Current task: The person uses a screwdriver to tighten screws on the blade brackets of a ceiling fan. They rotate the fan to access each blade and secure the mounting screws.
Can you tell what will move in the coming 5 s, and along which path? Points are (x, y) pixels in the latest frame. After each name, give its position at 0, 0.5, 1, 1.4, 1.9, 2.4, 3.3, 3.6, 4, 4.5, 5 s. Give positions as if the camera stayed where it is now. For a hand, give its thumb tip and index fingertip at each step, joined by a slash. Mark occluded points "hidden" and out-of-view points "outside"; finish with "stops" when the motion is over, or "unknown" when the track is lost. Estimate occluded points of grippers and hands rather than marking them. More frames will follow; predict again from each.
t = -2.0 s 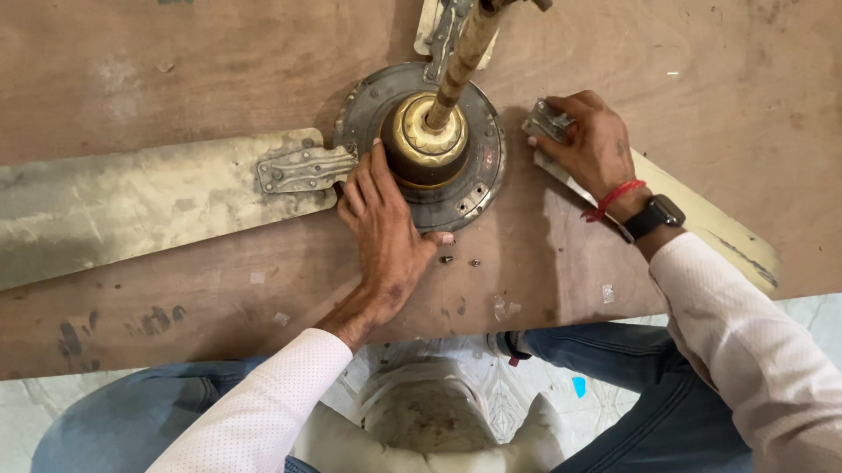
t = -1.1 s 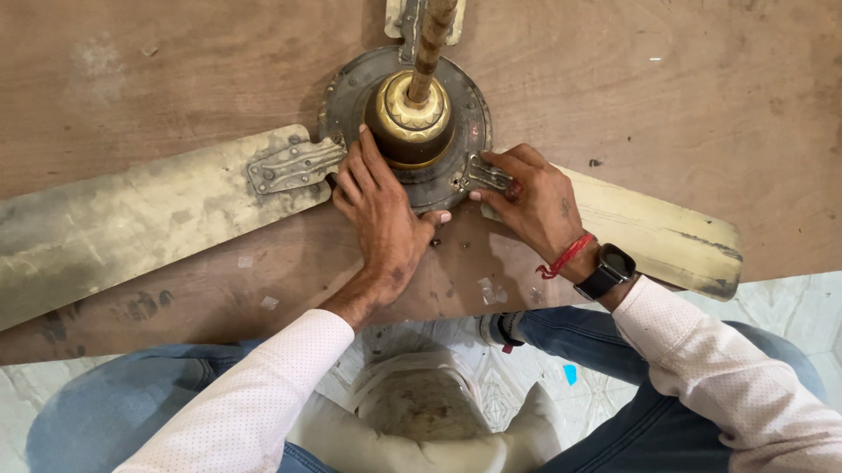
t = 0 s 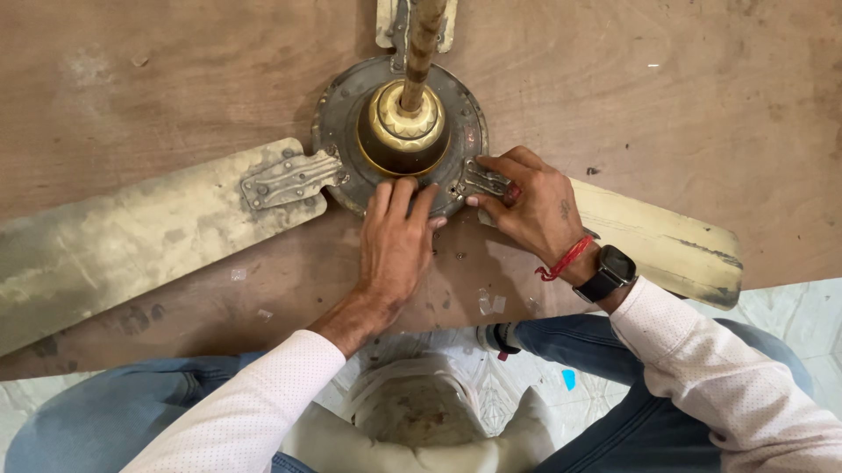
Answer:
cream fan blade with metal bracket: (620, 233) (611, 232) (608, 233) (608, 237) (609, 237) (604, 238) (600, 238) (599, 238) (595, 236) (590, 225) (590, 225)
red-handled screwdriver: (512, 194) (510, 195) (507, 190) (506, 186) (502, 187) (498, 187) (504, 184) (505, 182) (504, 182) (545, 220) (585, 257)
small metal screw: (463, 254) (463, 254) (463, 254) (463, 254) (463, 254) (463, 254) (463, 254) (463, 254) (463, 254) (463, 254) (444, 266)
left hand: (432, 222)/(430, 184) (425, 245)/(441, 190) (422, 225)/(436, 184) (424, 224)/(437, 180) (427, 225)/(437, 186) (429, 222)/(438, 182) (427, 224)/(439, 183) (430, 221)/(439, 181) (427, 218)/(445, 174) (436, 222)/(448, 177) (431, 223)/(448, 177)
right hand: (470, 202)/(480, 160) (470, 202)/(479, 154) (466, 199)/(473, 154) (467, 193)/(475, 150) (465, 191)/(471, 151) (463, 190)/(469, 154) (461, 192)/(471, 152) (461, 193)/(472, 152) (462, 193)/(473, 153) (463, 243)/(460, 234) (459, 266)/(466, 262)

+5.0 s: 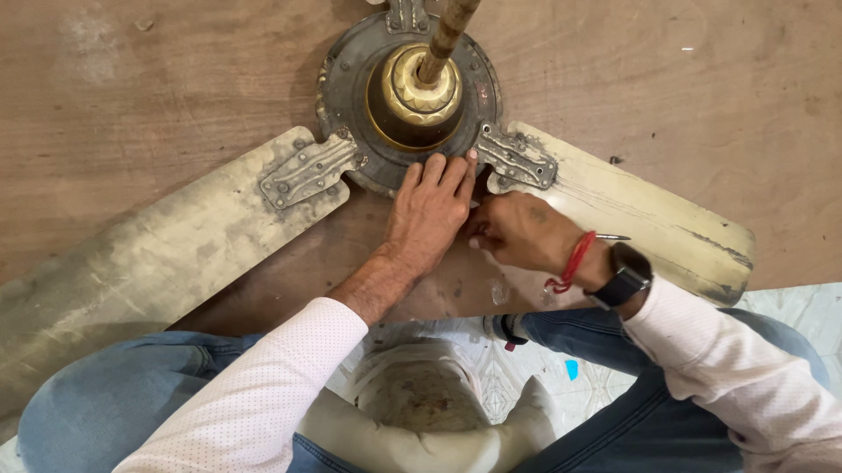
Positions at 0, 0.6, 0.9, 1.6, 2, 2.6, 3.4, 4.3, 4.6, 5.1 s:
red-handled screwdriver: (605, 236) (544, 137) (535, 141) (537, 142) (540, 141) (530, 154) (525, 159) stops
small metal screw: (474, 240) (504, 132) (500, 139) (499, 137) (499, 135) hidden hidden hidden hidden hidden
right hand: (476, 243)/(483, 239) (504, 144)/(504, 122) (500, 147)/(505, 136) (500, 144)/(504, 133) (500, 142)/(500, 127) (487, 165)/(505, 134) (495, 162)/(506, 138) stops

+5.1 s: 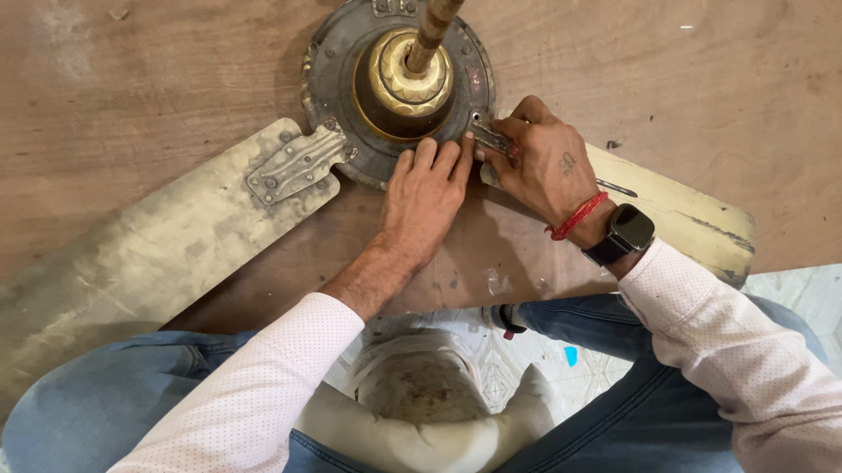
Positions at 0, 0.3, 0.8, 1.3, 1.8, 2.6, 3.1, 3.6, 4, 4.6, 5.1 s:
cream fan blade with metal bracket: (626, 196) (625, 194) (624, 194) (631, 179) stops
red-handled screwdriver: (514, 154) (513, 154) (513, 151) (528, 137) (539, 116) (526, 119) (523, 124) (522, 120) (523, 120) (521, 120) (553, 99)
small metal screw: hidden hidden hidden (500, 123) (492, 109) (482, 113) stops
right hand: (491, 150)/(494, 125) (489, 150)/(494, 127) (487, 149)/(496, 125) (500, 135)/(498, 115) (497, 114)/(492, 94) (491, 120)/(487, 103) (492, 117)/(484, 102) (486, 113)/(491, 103) (489, 115)/(485, 102) (486, 115)/(487, 102) (501, 91)/(512, 78)

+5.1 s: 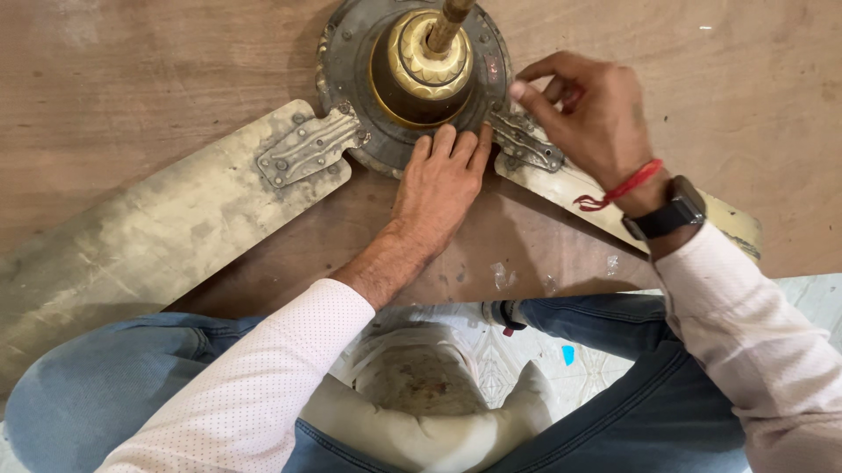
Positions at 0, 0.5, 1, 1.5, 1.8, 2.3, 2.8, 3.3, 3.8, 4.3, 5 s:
red-handled screwdriver: (570, 96) (605, 78) (590, 75) (579, 79) (578, 78) (568, 85) (564, 74) (555, 77) (556, 90) stops
right hand: (518, 86)/(528, 74) (610, 54)/(616, 9) (592, 61)/(630, 51) (582, 58)/(634, 46) (579, 58)/(630, 46) (558, 75)/(601, 48) (576, 69)/(623, 24) (564, 80)/(607, 43) (566, 94)/(616, 64) (574, 86)/(627, 54) (566, 86)/(611, 59)

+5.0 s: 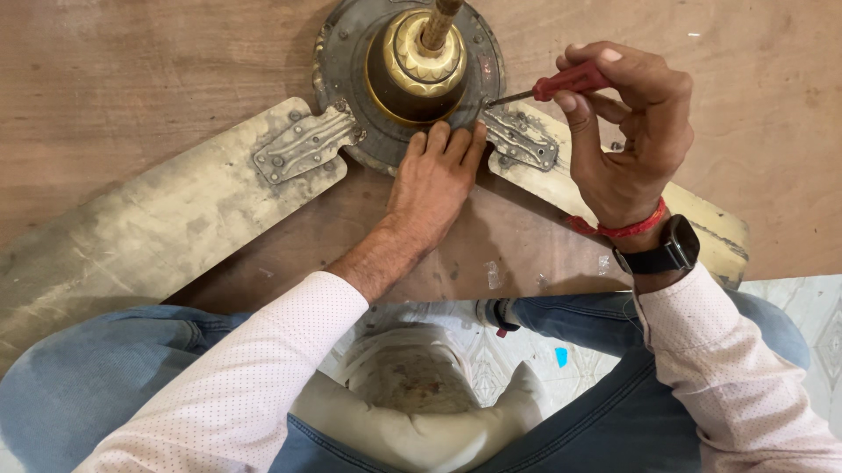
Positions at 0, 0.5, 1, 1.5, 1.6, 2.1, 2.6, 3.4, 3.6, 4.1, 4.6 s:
red-handled screwdriver: (550, 87) (544, 86) (538, 90) (539, 88) (541, 84) (544, 75) (540, 74) (544, 72) (541, 71) (540, 74) (537, 77)
right hand: (563, 85)/(608, 59) (561, 84)/(598, 55) (570, 82)/(586, 63) (582, 80)/(595, 62) (579, 73)/(598, 60) (584, 63)/(598, 38) (575, 62)/(589, 43) (563, 53)/(600, 50) (573, 54)/(597, 48) (572, 53)/(596, 56) (569, 59)/(595, 63)

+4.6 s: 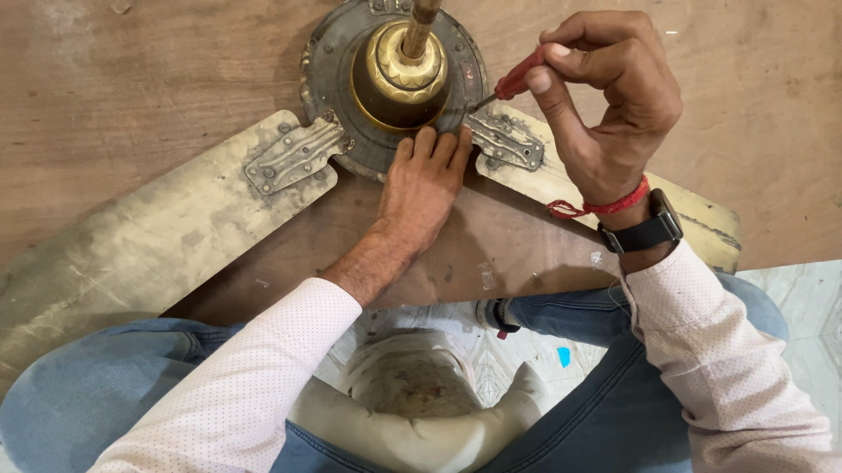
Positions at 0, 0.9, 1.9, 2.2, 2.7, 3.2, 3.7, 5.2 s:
right hand: (539, 66)/(563, 68) (535, 62)/(562, 66) (545, 65)/(568, 56) (535, 64)/(572, 60) (533, 67)/(573, 59) (533, 66)/(573, 63) (541, 57)/(573, 61) (543, 56)/(574, 52)

